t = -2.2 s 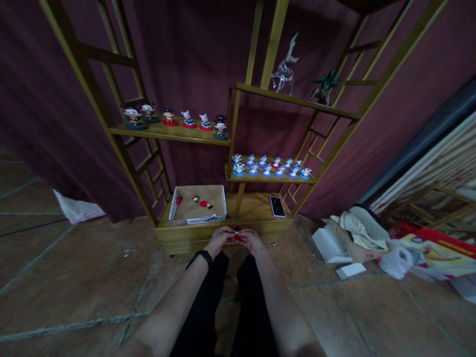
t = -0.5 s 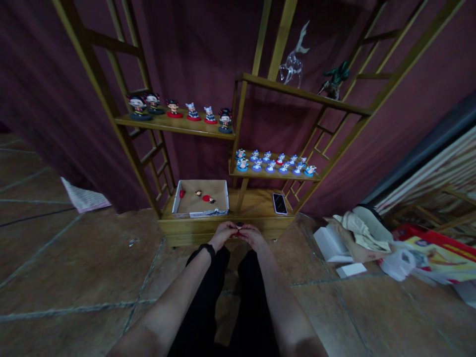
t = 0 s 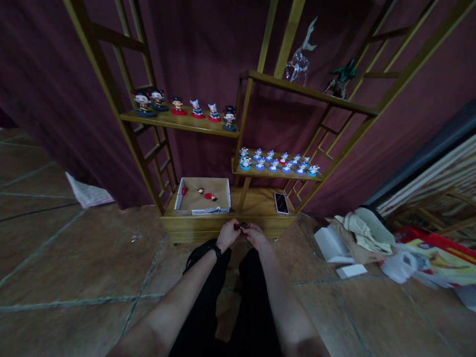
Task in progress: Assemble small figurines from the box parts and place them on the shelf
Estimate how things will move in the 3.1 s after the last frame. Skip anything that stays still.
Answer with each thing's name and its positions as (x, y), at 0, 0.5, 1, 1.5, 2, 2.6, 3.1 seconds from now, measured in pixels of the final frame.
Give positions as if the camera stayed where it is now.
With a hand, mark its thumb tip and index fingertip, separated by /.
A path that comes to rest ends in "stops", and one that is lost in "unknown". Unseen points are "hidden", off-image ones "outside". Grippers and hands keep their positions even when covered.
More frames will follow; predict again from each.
right hand: (241, 231)/(245, 227) (245, 233)/(246, 227) (251, 235)/(250, 228) (251, 236)/(250, 229) (247, 230)/(248, 229) stops

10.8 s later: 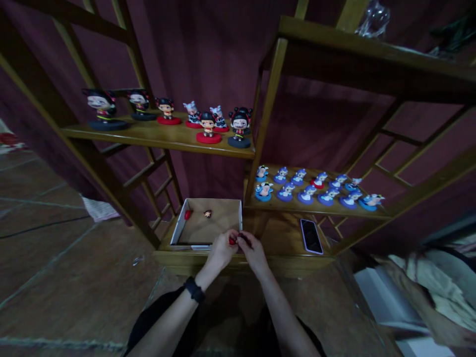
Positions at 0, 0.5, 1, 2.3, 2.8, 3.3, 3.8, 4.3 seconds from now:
small black-haired figurine: (242, 238) (259, 274) (261, 298) (260, 299) (260, 298) (259, 296) (260, 291) (256, 294)
round red base: (232, 240) (230, 270) (246, 297) (247, 307) (248, 307) (248, 309) (250, 305) (251, 313)
left hand: (239, 243)/(240, 238) (232, 273)/(231, 263) (246, 308)/(250, 286) (251, 304)/(251, 297) (252, 306)/(252, 298) (253, 303)/(250, 299) (253, 301)/(249, 289) (253, 302)/(250, 290)
right hand: (240, 239)/(239, 232) (261, 276)/(260, 264) (259, 302)/(259, 286) (258, 302)/(258, 286) (259, 302)/(259, 285) (259, 300)/(258, 280) (258, 300)/(261, 278) (256, 308)/(252, 294)

